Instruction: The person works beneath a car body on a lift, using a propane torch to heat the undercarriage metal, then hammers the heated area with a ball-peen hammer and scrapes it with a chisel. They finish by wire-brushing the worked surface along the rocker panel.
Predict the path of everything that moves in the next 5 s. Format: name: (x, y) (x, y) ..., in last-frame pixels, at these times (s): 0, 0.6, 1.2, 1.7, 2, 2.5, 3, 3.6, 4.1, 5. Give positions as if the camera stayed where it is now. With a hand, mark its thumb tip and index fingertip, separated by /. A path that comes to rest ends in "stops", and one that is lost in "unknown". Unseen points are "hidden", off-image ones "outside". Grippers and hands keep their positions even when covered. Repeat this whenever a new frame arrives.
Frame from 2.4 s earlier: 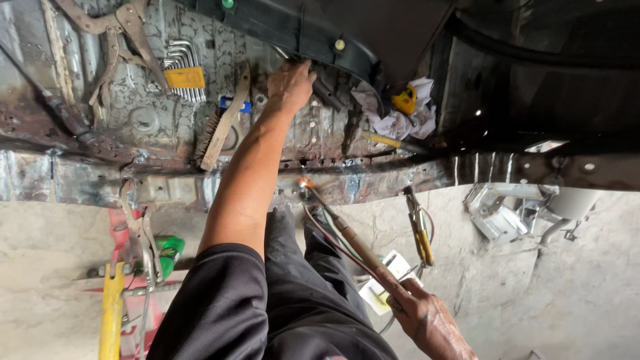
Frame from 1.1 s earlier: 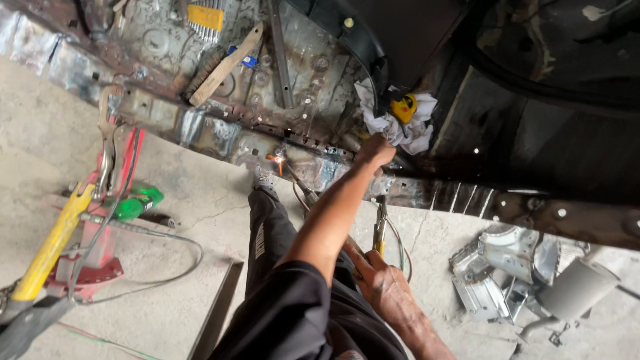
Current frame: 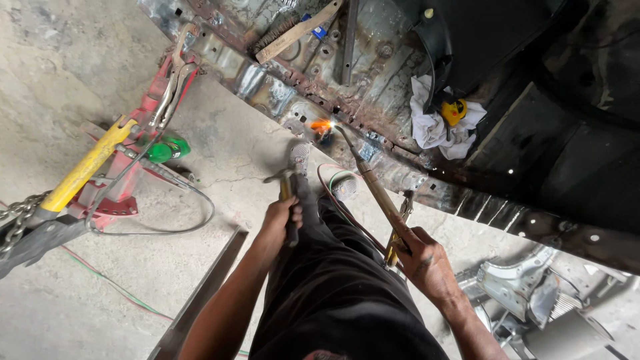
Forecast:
brass gas torch: (381, 197) (380, 205) (385, 200) (376, 204) (379, 203) (379, 202) (384, 190) (391, 187) (392, 179) (389, 181)
hammer with yellow and black handle: (288, 202) (323, 182) (325, 180) (324, 179) (324, 177) (324, 177) (325, 178) (326, 184) (318, 186) (314, 192)
left hand: (295, 192)/(297, 198) (332, 173)/(328, 179) (339, 175)/(329, 177) (337, 174)/(330, 176) (336, 173)/(328, 174) (338, 174)/(330, 175) (338, 175)/(330, 178) (335, 185)/(335, 187) (327, 182)/(324, 187) (323, 189)/(322, 194)
right hand: (395, 247)/(394, 212) (394, 258)/(390, 222) (399, 254)/(395, 217) (383, 260)/(388, 219) (387, 256)/(389, 217) (390, 253)/(391, 216) (392, 239)/(395, 208) (398, 232)/(402, 208) (405, 222)/(406, 196) (402, 227)/(400, 198)

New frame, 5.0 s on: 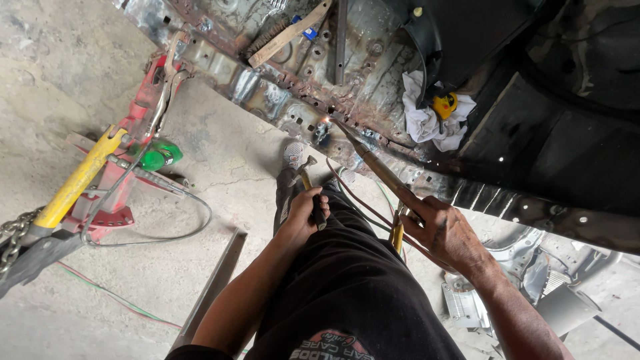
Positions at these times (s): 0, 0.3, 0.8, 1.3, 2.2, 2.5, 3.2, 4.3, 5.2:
brass gas torch: (387, 177) (381, 189) (378, 195) (376, 193) (377, 196) (387, 185) (381, 200) (380, 195) (387, 186)
left hand: (320, 187)/(319, 193) (315, 190)/(316, 193) (313, 187)/(314, 194) (307, 189)/(308, 197) (309, 192)/(309, 201) (305, 188)/(306, 197) (313, 189)/(315, 196) stops
right hand: (402, 221)/(399, 193) (398, 230)/(394, 205) (394, 234)/(388, 205) (391, 234)/(389, 213) (397, 241)/(391, 213) (403, 236)/(401, 203) (402, 243)/(393, 215) (400, 240)/(392, 210) (404, 228)/(399, 200)

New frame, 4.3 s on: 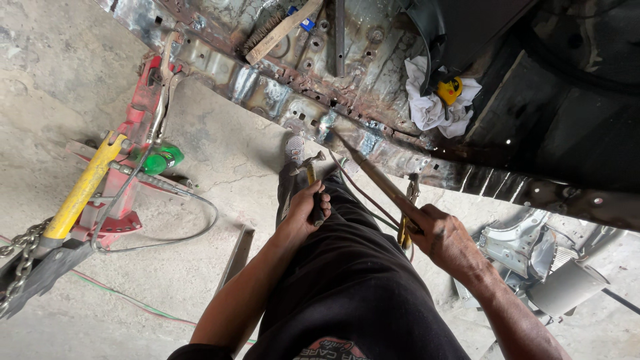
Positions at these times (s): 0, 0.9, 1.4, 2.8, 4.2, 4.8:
brass gas torch: (386, 186) (394, 177) (393, 175) (392, 174) (387, 182) (387, 186)
left hand: (318, 180)/(321, 188) (318, 178)/(319, 187) (317, 180)/(319, 189) (322, 177)/(327, 184) (322, 179)/(328, 185) (331, 185)/(326, 189)
right hand: (410, 230)/(400, 200) (413, 218)/(406, 190) (413, 216)/(408, 192) (410, 217)/(403, 189) (409, 221)/(400, 193) (408, 224)/(397, 195)

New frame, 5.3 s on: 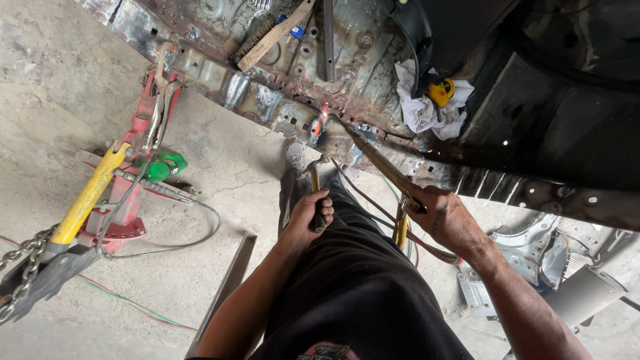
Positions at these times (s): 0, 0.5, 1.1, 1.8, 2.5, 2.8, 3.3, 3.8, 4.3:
brass gas torch: (385, 168) (386, 169) (388, 168) (388, 172) (384, 183) (380, 178) (377, 183) (377, 181) (384, 173)
right hand: (408, 207)/(402, 184) (409, 208)/(404, 184) (409, 205)/(404, 184) (411, 209)/(404, 184) (407, 221)/(399, 196) (408, 218)/(399, 196) (404, 223)/(392, 196) (406, 223)/(395, 198) (412, 216)/(400, 189)

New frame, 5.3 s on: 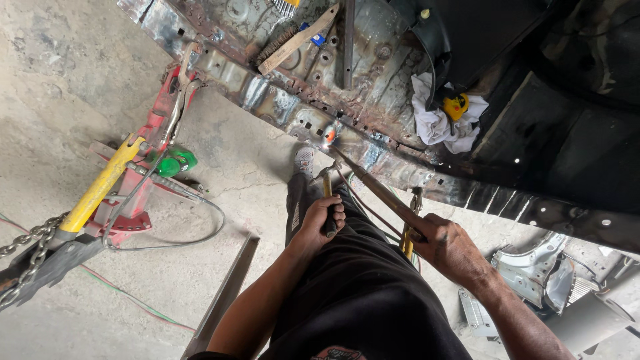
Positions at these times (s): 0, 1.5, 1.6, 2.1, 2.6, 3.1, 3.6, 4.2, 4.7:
brass gas torch: (388, 198) (395, 171) (397, 173) (393, 187) (391, 193) (392, 193) (397, 191) (394, 194) (398, 178)
right hand: (412, 240)/(400, 209) (416, 213)/(412, 190) (417, 215)/(413, 193) (417, 228)/(410, 204) (413, 234)/(406, 209) (410, 234)/(405, 210) (412, 231)/(407, 207) (412, 234)/(405, 208) (415, 219)/(410, 193)

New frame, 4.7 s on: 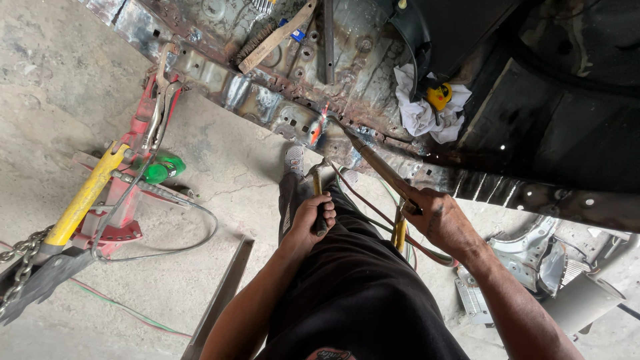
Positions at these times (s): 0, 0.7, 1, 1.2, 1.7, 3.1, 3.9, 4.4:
brass gas torch: (385, 171) (383, 168) (382, 171) (383, 177) (377, 192) (375, 193) (379, 188) (377, 186)
right hand: (404, 210)/(398, 186) (406, 210)/(400, 185) (404, 212)/(398, 185) (407, 218)/(400, 191) (399, 228)/(391, 202) (397, 231)/(387, 204) (400, 229)/(390, 198) (398, 226)/(390, 198)

